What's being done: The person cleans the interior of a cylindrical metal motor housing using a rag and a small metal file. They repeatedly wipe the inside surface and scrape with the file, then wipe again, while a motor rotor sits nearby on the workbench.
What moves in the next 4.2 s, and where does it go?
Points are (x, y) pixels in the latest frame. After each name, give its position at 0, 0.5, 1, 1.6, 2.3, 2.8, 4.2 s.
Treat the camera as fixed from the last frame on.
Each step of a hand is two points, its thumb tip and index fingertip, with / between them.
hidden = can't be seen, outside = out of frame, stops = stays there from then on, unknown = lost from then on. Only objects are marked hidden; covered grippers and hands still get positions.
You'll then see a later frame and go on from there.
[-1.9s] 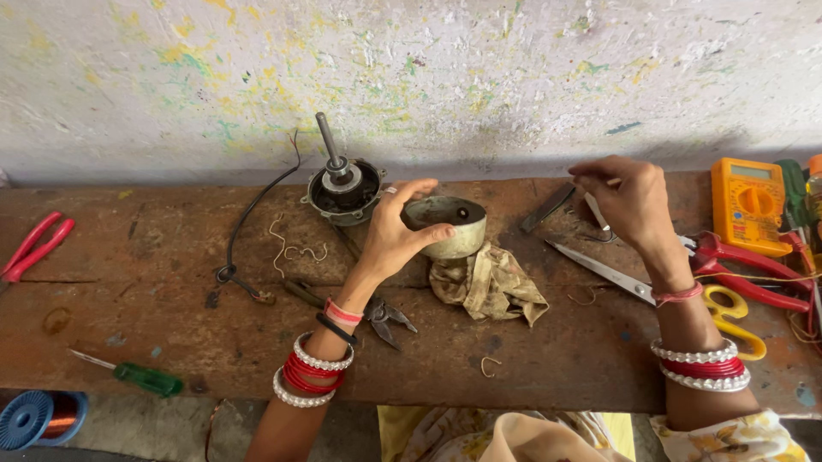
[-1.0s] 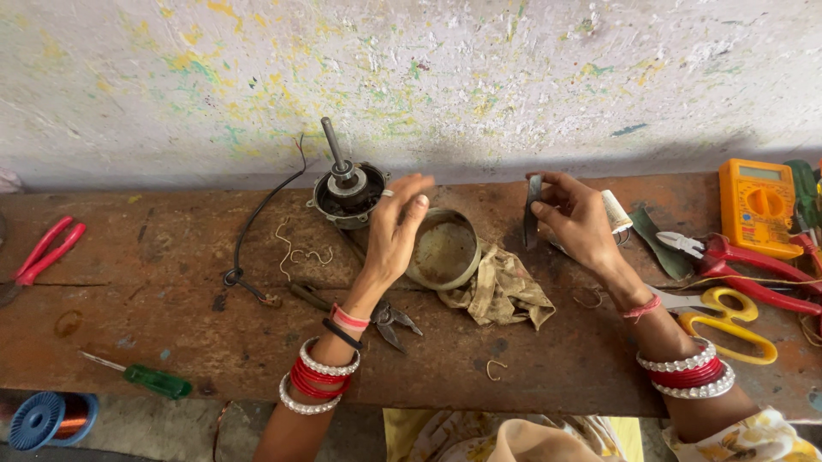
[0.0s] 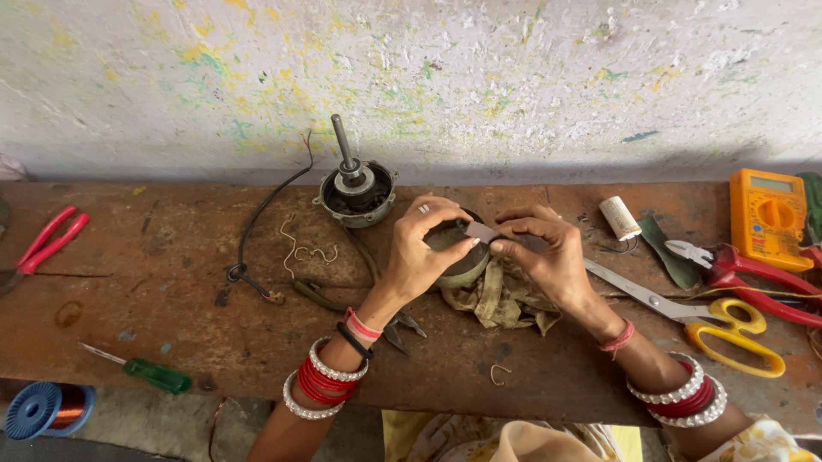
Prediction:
cylindrical metal motor housing: (457, 252) (457, 252) (457, 252) (457, 252) (457, 252) (457, 252) (441, 227)
dark folded sandpaper piece: (487, 234) (481, 228) (532, 238) (532, 238) (532, 238) (532, 238) (522, 208)
green-backed sandpaper strip: (668, 252) (668, 252) (668, 252) (651, 229) (496, 237) hidden (567, 242)
left hand: (471, 243)/(466, 222) (472, 239)/(461, 213) (455, 220)/(459, 198) (466, 231)/(462, 201) (468, 237)/(464, 210) (448, 218)/(440, 194) (430, 212)/(423, 200)
right hand: (499, 248)/(500, 230) (494, 248)/(494, 231) (577, 212)/(567, 201) (652, 239)/(661, 229) (520, 219)/(507, 215) (537, 216)/(542, 209) (530, 223)/(517, 216)

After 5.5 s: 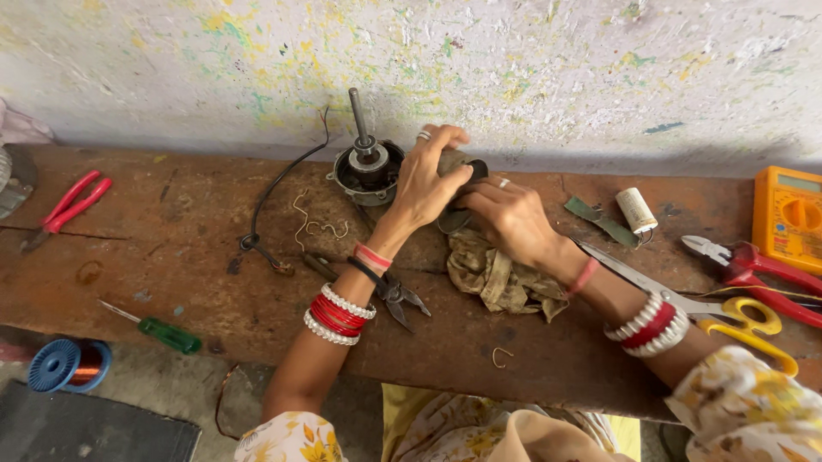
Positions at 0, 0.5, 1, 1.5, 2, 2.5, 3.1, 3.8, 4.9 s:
stained beige rag: (502, 276) (495, 277) (480, 302) (482, 300) (482, 300) (482, 300) (482, 300) (478, 306) (480, 307)
left hand: (467, 171)/(464, 147) (461, 171)/(466, 157) (464, 169)/(467, 157) (474, 186)/(480, 164) (481, 194)/(483, 166) (455, 165)/(465, 154) stops
right hand: (480, 212)/(466, 201) (453, 209)/(442, 205) (443, 214)/(437, 202) (480, 223)/(470, 214) (469, 215)/(480, 210) (469, 228)/(465, 200) (462, 226)/(460, 210) (450, 247)/(435, 220) (444, 272)/(451, 210)

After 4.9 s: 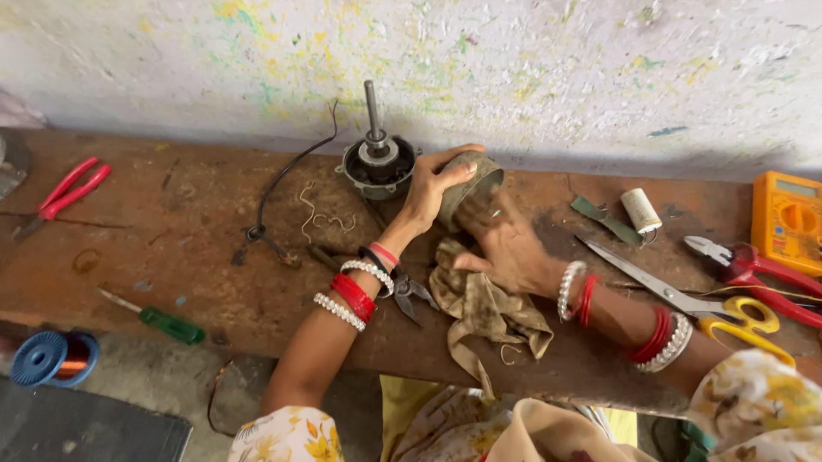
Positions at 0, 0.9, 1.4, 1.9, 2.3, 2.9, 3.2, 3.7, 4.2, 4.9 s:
right hand: (453, 270)/(459, 209) (483, 255)/(460, 211) (455, 275)/(467, 206) (454, 263)/(465, 202) (481, 239)/(469, 208) (503, 226)/(486, 196) (495, 213)/(492, 198) (465, 247)/(464, 215) (472, 261)/(462, 222) (462, 255)/(453, 219)

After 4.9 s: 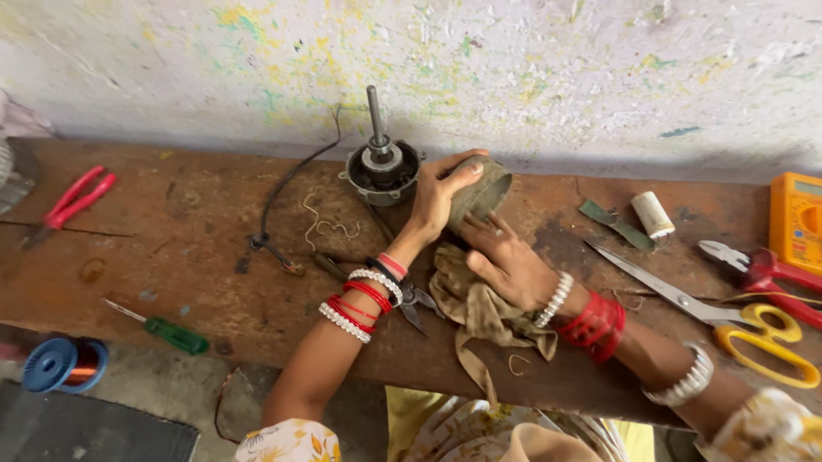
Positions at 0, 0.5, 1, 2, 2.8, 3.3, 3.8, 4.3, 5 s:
dark folded sandpaper piece: hidden hidden hidden hidden hidden (499, 208) (513, 200) (519, 205) hidden
left hand: (474, 169)/(484, 157) (471, 169)/(481, 157) (474, 169)/(486, 157) (473, 172)/(485, 158) (467, 171)/(481, 155) (461, 187)/(473, 164) (476, 177)/(474, 159) (483, 198)/(489, 152) (490, 186)/(490, 158)
right hand: (464, 261)/(455, 224) (490, 234)/(476, 212) (494, 219)/(483, 204) (484, 236)/(477, 220) (470, 221)/(458, 214) (510, 211)/(506, 202) (522, 204)/(518, 193) (516, 212)/(522, 200) (489, 227)/(478, 223)

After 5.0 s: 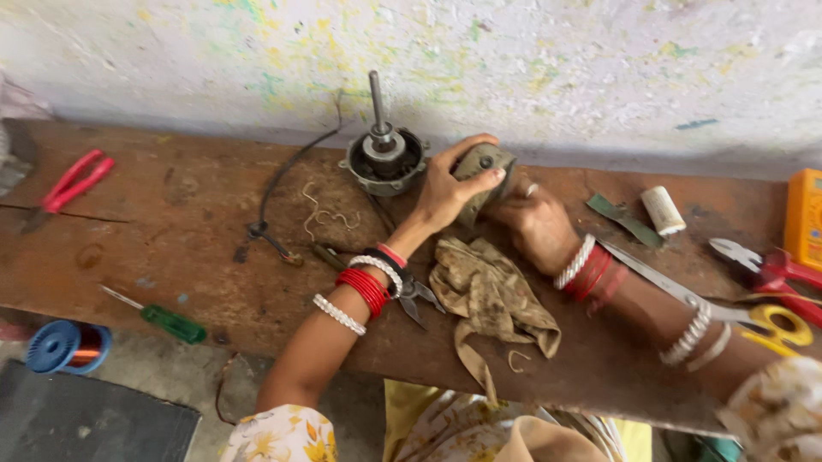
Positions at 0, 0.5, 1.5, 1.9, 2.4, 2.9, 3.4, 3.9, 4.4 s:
cylindrical metal motor housing: (482, 182) (482, 184) (483, 185) (484, 184) (480, 185) (484, 183) (482, 184) (485, 193) (491, 202)
left hand: (498, 178)/(498, 149) (498, 172)/(497, 146) (501, 172)/(499, 149) (502, 177)/(500, 149) (495, 169)/(495, 147) (492, 166)/(497, 149) (484, 157)/(494, 147) (465, 149)/(485, 149) (491, 245)/(501, 137)
right hand: (496, 219)/(484, 215) (506, 220)/(485, 210) (508, 209)/(499, 201) (499, 223)/(486, 207) (485, 224)/(479, 215) (495, 219)/(485, 205) (487, 220)/(475, 203) (499, 182)/(490, 170) (504, 194)/(499, 191)

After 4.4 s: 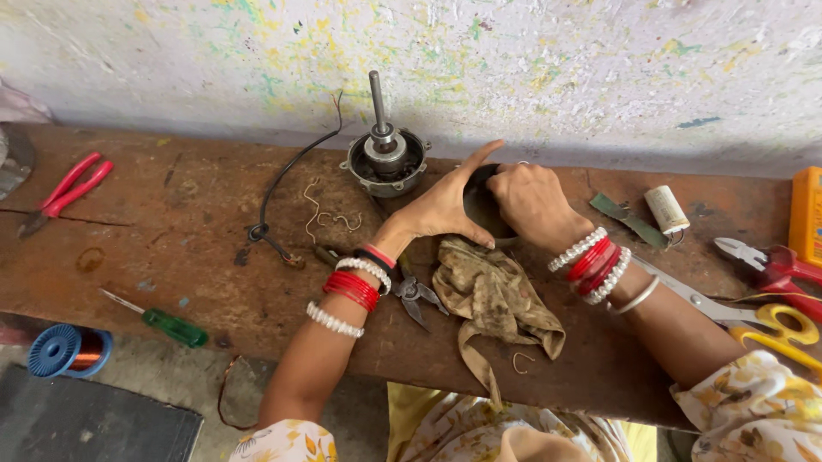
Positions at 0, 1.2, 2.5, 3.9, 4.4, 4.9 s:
left hand: (491, 247)/(500, 137) (491, 247)/(503, 160) (495, 254)/(494, 147) (498, 247)/(487, 132) (499, 247)/(493, 137) (496, 246)/(494, 137)
right hand: (503, 195)/(498, 192) (503, 219)/(489, 211) (506, 212)/(489, 210) (500, 208)/(492, 202) (502, 220)/(502, 209) (493, 212)/(494, 204)

